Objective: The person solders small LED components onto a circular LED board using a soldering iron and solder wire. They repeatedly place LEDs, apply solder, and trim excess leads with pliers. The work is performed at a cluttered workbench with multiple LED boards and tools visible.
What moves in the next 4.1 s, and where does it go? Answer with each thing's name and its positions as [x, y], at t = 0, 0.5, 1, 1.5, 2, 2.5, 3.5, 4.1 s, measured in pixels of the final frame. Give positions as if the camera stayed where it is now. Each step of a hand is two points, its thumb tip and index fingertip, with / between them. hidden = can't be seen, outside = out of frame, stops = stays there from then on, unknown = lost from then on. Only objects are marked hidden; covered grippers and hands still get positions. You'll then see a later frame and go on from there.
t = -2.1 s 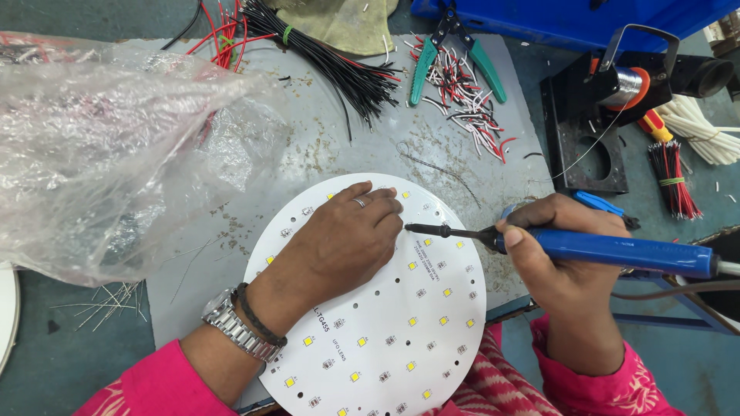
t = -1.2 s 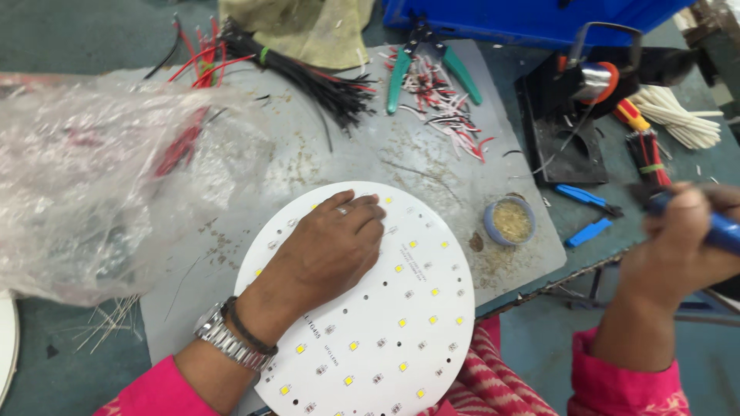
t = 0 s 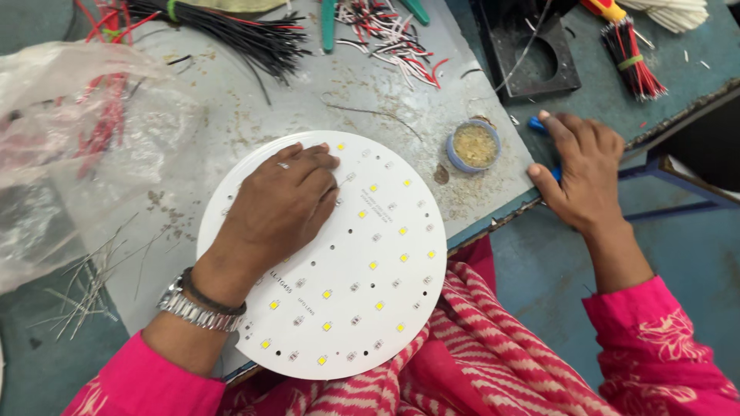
blue-handled cutting pliers: [548, 144] [537, 155] [394, 151] [392, 158] [390, 168] [578, 157] [573, 128] [573, 128]
small blue tub of flux: [474, 146] [474, 146] [474, 146] [474, 146] [474, 146] [474, 146] [473, 144] [387, 188]
left hand: [334, 192]/[332, 181] [329, 192]/[328, 180] [324, 190]/[330, 181] [324, 189]/[330, 182] [324, 191]/[328, 187] [326, 190]/[329, 175] [323, 178]/[319, 171] [349, 207]/[341, 200]
right hand: [527, 168]/[547, 117] [623, 149]/[561, 111] [430, 121]/[378, 110] [411, 139]/[364, 130] [397, 152]/[359, 152] [638, 170]/[590, 113] [453, 176]/[525, 94] [385, 219]/[436, 146]

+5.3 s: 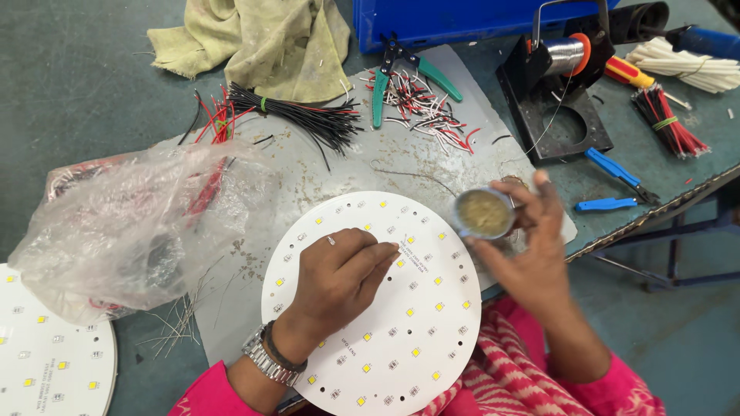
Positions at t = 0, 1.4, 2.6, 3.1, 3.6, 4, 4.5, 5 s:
blue soldering iron: [700, 40] hidden hidden hidden hidden [601, 188] [529, 196] [524, 199]
small blue tub of flux: [483, 214] [499, 203] stops
left hand: [393, 256]/[390, 252] [392, 239]/[395, 230] [409, 231]/[414, 220] [410, 233]/[415, 221] [408, 231]/[411, 223] stops
right hand: [469, 243]/[535, 173] [494, 232]/[554, 154] [579, 185]/[633, 149] [688, 101]/[678, 111] [687, 84]/[683, 94] [591, 188]/[595, 190] [497, 199]/[509, 199] [490, 205]/[500, 202]

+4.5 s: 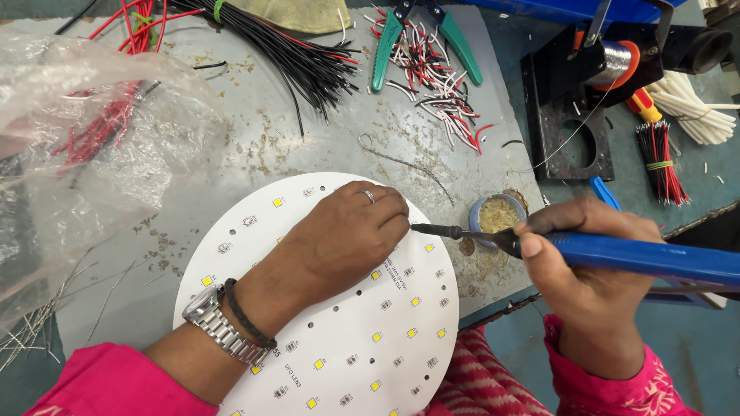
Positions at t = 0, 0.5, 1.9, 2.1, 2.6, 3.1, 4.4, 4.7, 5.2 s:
blue soldering iron: [595, 251] [593, 257] [600, 260] [602, 261] [604, 260] [597, 259] [595, 271] [593, 276] [706, 221]
right hand: [525, 230]/[533, 231] [516, 237]/[526, 233] [519, 239]/[527, 235] [519, 238]/[528, 233] [531, 237]/[540, 234] [518, 238]/[527, 234] [516, 246]/[522, 243] [516, 248]/[521, 243] [684, 202]/[672, 203]

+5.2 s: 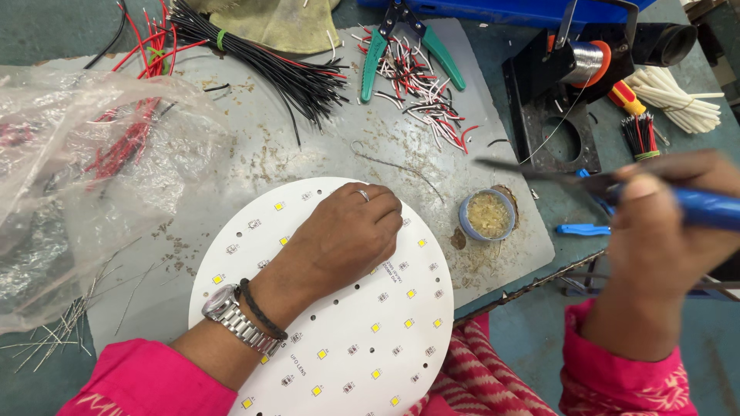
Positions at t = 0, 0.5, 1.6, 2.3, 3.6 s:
blue soldering iron: [665, 199] [709, 212] [560, 246] [609, 225] [738, 81]
right hand: [649, 184]/[640, 186] [678, 196]/[673, 194] [501, 229]/[513, 228] [575, 200]/[578, 204] [564, 217]/[590, 182]

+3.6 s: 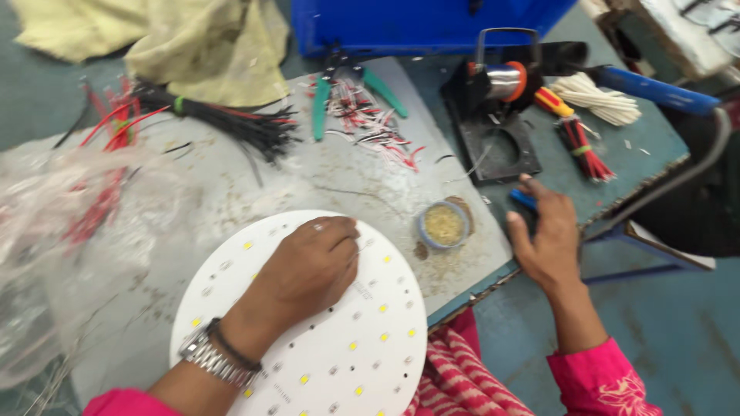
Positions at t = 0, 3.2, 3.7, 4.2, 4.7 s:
blue-handled cutting pliers: [526, 205] hidden [400, 225] [385, 228] [382, 229]

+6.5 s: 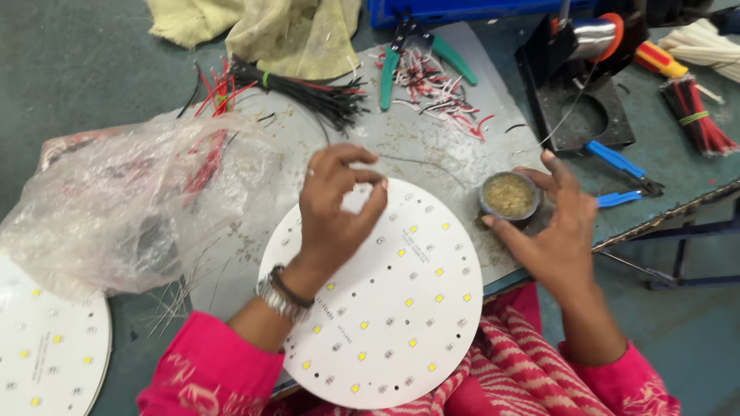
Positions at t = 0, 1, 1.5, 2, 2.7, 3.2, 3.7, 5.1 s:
small blue tub of flux: [509, 196] [445, 235] [464, 229] [481, 234] [468, 239] [472, 238] [512, 200] [515, 198]
left hand: [381, 186]/[376, 183] [425, 237]/[418, 231] [426, 231]/[422, 226] [424, 231]/[423, 225] [425, 239]/[424, 231] [426, 247]/[428, 237] [420, 222]/[416, 216] [368, 249]/[359, 250]
right hand: [485, 225]/[548, 154] [439, 261]/[495, 217] [460, 253]/[528, 200] [475, 261]/[563, 194] [464, 271]/[548, 179] [472, 270]/[544, 167] [496, 228]/[585, 152] [653, 180]/[664, 174]

